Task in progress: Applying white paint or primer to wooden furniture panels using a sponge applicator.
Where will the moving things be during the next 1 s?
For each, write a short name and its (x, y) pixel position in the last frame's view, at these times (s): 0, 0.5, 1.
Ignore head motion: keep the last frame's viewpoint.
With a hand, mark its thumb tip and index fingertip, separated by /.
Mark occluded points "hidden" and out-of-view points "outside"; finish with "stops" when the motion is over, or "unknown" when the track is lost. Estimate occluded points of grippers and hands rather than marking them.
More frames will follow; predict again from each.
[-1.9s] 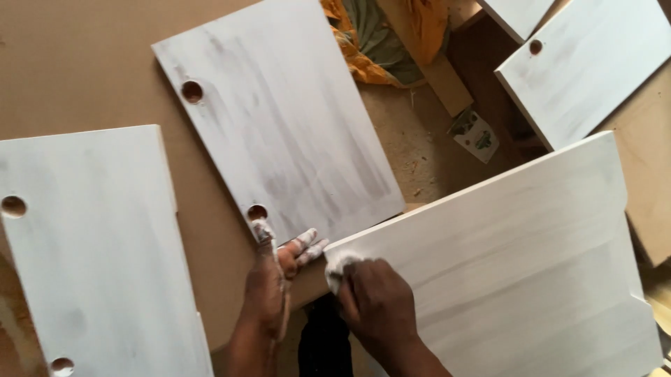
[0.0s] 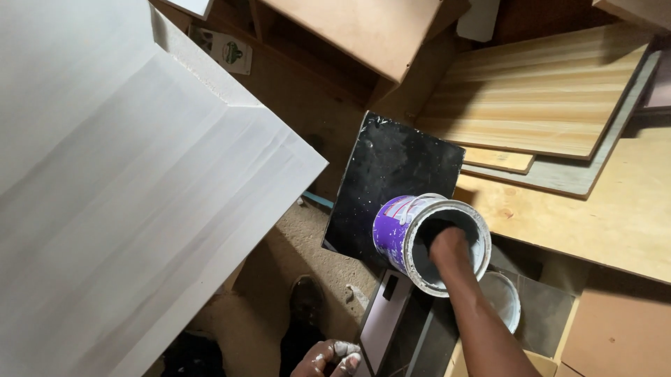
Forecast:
left hand: (352, 358)/(358, 361) (336, 365)/(341, 357) unknown

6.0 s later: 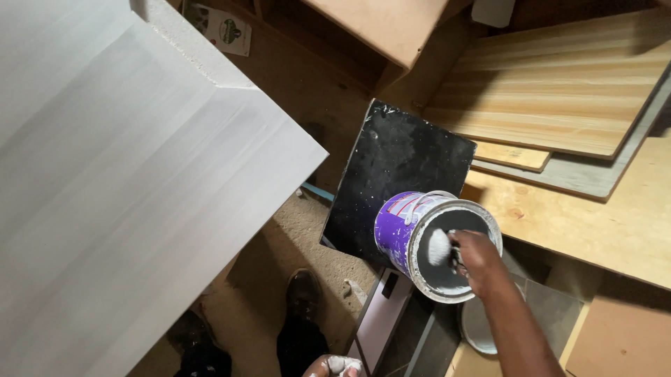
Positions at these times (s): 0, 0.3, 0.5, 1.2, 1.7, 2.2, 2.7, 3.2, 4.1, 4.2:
paint-soaked sponge applicator: (439, 247) (436, 257) (445, 260) (216, 263) (163, 283) outside (338, 116) outside (342, 90) (301, 141)
right hand: (449, 237)/(446, 244) (447, 252)/(437, 253) (449, 244)/(438, 248) (218, 263)/(228, 240) (164, 284)/(177, 291) outside (339, 112)/(345, 109) outside (344, 84)/(352, 82) (303, 128)/(315, 130)

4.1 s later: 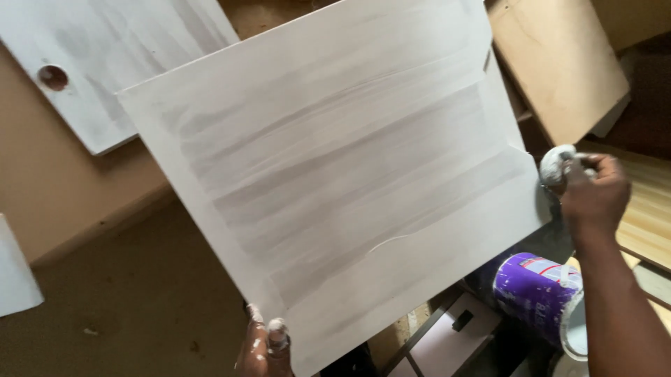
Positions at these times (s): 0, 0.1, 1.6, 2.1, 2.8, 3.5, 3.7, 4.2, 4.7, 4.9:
paint-soaked sponge applicator: (557, 165) (508, 192) (524, 159) (511, 156) (502, 217) (394, 209) (410, 195) (426, 160) (299, 240) (247, 287)
large white notched panel without holes: (341, 168) (341, 168) (341, 168) (464, 162) (400, 170) (345, 160) (347, 156) (354, 164) (362, 158) (362, 158)
left hand: (269, 324)/(254, 303) (237, 322)/(247, 302) (323, 324)/(326, 317) (490, 308)/(472, 264) (392, 301)/(356, 270) (319, 294)/(266, 272) (332, 288)/(274, 270) (321, 295)/(274, 271) (198, 326)/(204, 296) (169, 356)/(174, 315)
right hand: (564, 163)/(569, 163) (521, 184)/(526, 188) (535, 157)/(537, 155) (521, 154)/(521, 154) (518, 217)/(519, 216) (402, 214)/(407, 204) (420, 198)/(422, 193) (438, 159)/(439, 162) (306, 246)/(309, 239) (254, 295)/(256, 292)

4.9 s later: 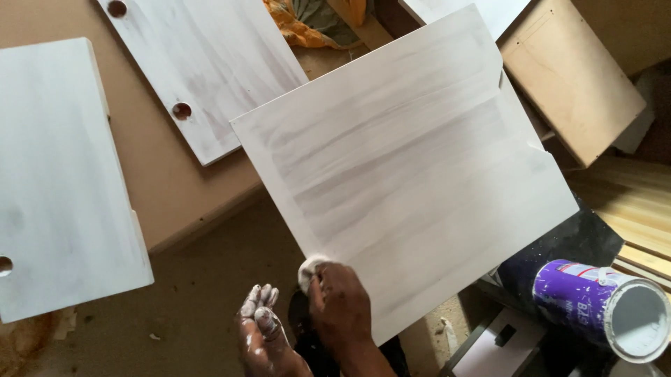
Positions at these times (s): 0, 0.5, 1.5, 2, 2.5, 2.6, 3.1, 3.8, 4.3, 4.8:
paint-soaked sponge applicator: (311, 272) (434, 312) (539, 312) (583, 312) (592, 331) (611, 338) (488, 262) (375, 195) (403, 194) (405, 199)
left hand: (261, 313)/(257, 290) (412, 349)/(412, 340) (561, 360)/(552, 353) unknown
right hand: (317, 278)/(319, 277) (455, 318)/(451, 303) (561, 320)/(563, 321) (596, 309)/(596, 314) (600, 317)/(585, 322) (613, 318)/(595, 318) (505, 262)/(481, 250) (384, 194)/(390, 192) (409, 197)/(416, 203) (424, 200)/(421, 207)

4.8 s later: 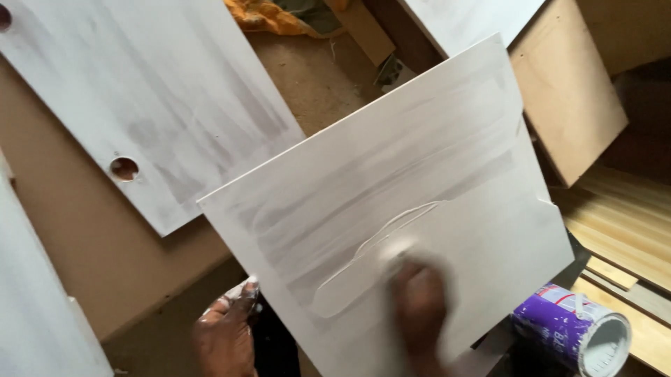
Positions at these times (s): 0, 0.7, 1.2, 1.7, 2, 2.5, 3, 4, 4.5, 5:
paint-soaked sponge applicator: (396, 254) (469, 192) (436, 199) (415, 205) (250, 315) (443, 166) (509, 129) (264, 197) (304, 306) (365, 370)
left hand: (251, 283)/(251, 283) (253, 286)/(254, 286) (258, 300)/(256, 287) (184, 302)/(221, 337) (142, 312)/(221, 281) (236, 264)/(242, 273) (235, 261)/(234, 257) (186, 266)/(250, 241) (178, 282)/(248, 243) (254, 327)/(254, 311)
right hand: (418, 262)/(413, 262) (479, 194)/(478, 203) (449, 198)/(447, 204) (429, 206)/(430, 213) (259, 317)/(264, 305) (457, 169)/(457, 161) (516, 123)/(525, 132) (274, 202)/(278, 197) (311, 315)/(314, 315) (381, 366)/(378, 353)

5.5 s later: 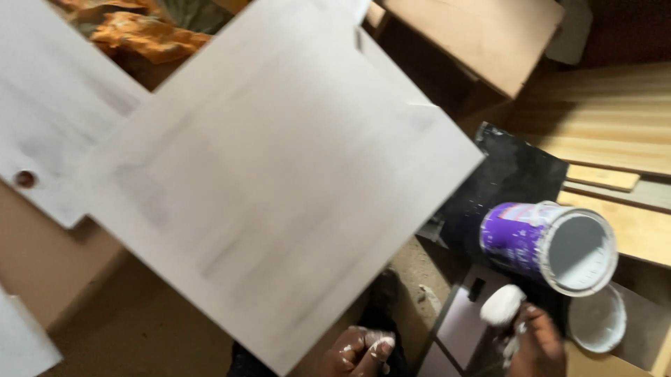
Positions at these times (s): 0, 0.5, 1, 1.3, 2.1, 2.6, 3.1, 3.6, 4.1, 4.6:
paint-soaked sponge applicator: (502, 306) (522, 278) (540, 254) (548, 259) (544, 257) (549, 262) (437, 280) (169, 195) (225, 246) (149, 191)
left hand: (389, 339)/(385, 358) (496, 334)/(498, 327) (470, 324)/(481, 343) (447, 335)/(443, 315) (442, 348)/(441, 334) (471, 336)/(465, 320) (320, 331)/(342, 316) (157, 274)/(181, 256) (129, 268)/(186, 243) (119, 283)/(191, 244)
right hand: (519, 315)/(520, 306) (549, 250)/(544, 242) (550, 245)/(546, 252) (557, 249)/(555, 250) (555, 245)/(548, 252) (553, 248)/(536, 254) (433, 275)/(423, 264) (178, 203)/(178, 193) (224, 240)/(234, 236) (164, 185)/(164, 185)

